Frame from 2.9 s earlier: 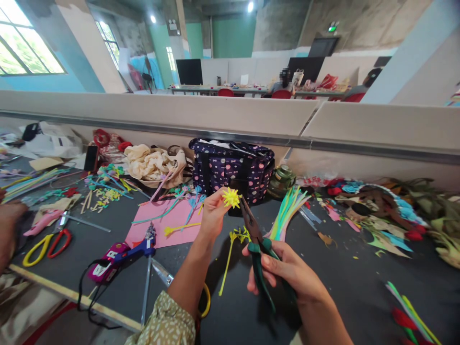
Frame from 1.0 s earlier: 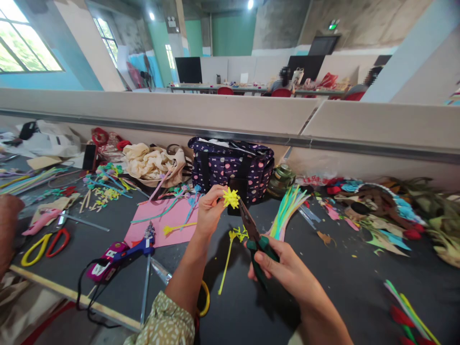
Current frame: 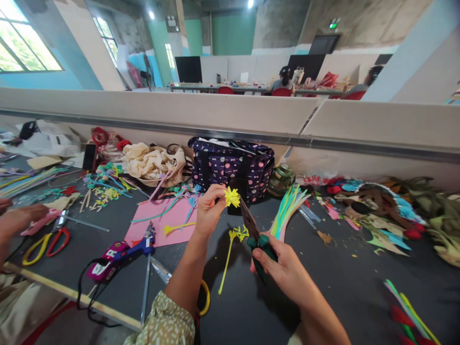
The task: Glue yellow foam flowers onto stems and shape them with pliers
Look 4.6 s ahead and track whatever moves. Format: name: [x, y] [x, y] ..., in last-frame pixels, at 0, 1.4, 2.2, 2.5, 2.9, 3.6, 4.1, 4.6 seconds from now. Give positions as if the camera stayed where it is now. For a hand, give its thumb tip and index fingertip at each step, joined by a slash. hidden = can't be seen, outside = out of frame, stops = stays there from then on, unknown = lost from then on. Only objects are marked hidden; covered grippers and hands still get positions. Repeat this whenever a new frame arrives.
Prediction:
right hand: [252, 247]/[251, 250] [261, 252]/[250, 247] [259, 257]/[244, 253] [260, 256]/[244, 253] [258, 256]/[243, 251] [249, 249]/[249, 253] [252, 251]/[246, 251] [254, 253]/[247, 252]

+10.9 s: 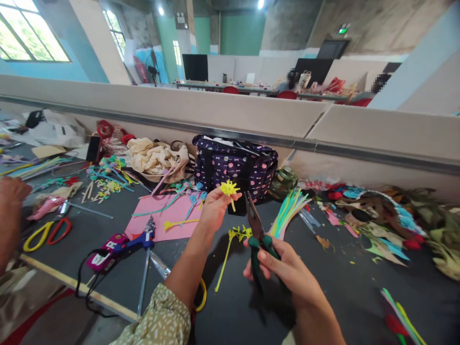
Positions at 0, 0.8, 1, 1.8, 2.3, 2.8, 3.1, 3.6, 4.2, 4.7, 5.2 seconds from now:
right hand: [258, 249]/[250, 248] [255, 244]/[242, 244] [255, 244]/[242, 244] [249, 241]/[244, 239] [251, 244]/[245, 239] [250, 243]/[247, 242] [249, 242]/[250, 243] [260, 248]/[248, 242] [258, 249]/[244, 244] [257, 249]/[245, 245] [252, 243]/[249, 245]

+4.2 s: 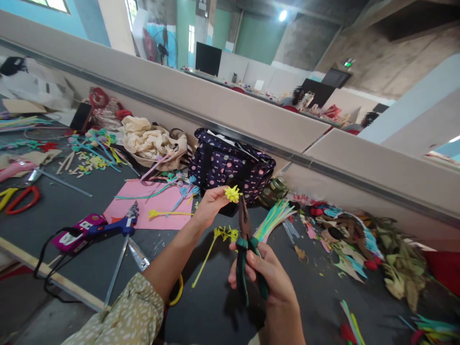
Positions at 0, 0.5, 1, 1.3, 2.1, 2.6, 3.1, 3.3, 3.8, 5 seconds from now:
left hand: [234, 198]/[235, 198] [233, 196]/[233, 197] [231, 195]/[232, 196] [232, 193]/[230, 197] [230, 193]/[229, 194] [230, 193]/[228, 195] [228, 192]/[229, 194] [227, 191]/[227, 190] [231, 195]/[230, 191] [231, 196]/[230, 194]
right hand: [248, 251]/[233, 245] [247, 251]/[233, 245] [242, 245]/[237, 246] [242, 246]/[233, 241] [243, 246]/[233, 242] [244, 246]/[235, 242] [242, 244]/[239, 247] [247, 248]/[237, 244] [247, 252]/[231, 243] [240, 244]/[238, 249]

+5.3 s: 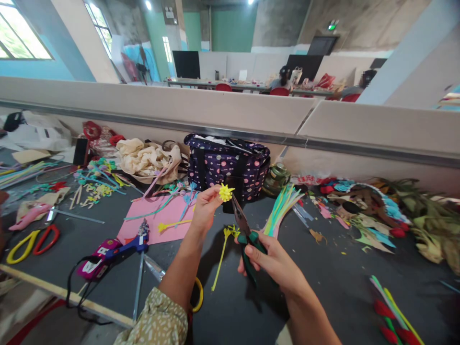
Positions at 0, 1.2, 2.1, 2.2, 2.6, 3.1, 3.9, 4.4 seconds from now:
left hand: [225, 196]/[225, 191] [227, 196]/[227, 195] [226, 196]/[228, 198] [226, 197]/[227, 199] [227, 199]/[228, 202] [227, 197]/[227, 197] stops
right hand: [245, 246]/[245, 249] [245, 241]/[244, 246] [251, 251]/[238, 246] [252, 251]/[237, 247] [252, 253]/[238, 247] [245, 244]/[245, 249] [244, 243]/[244, 247] [254, 250]/[239, 245]

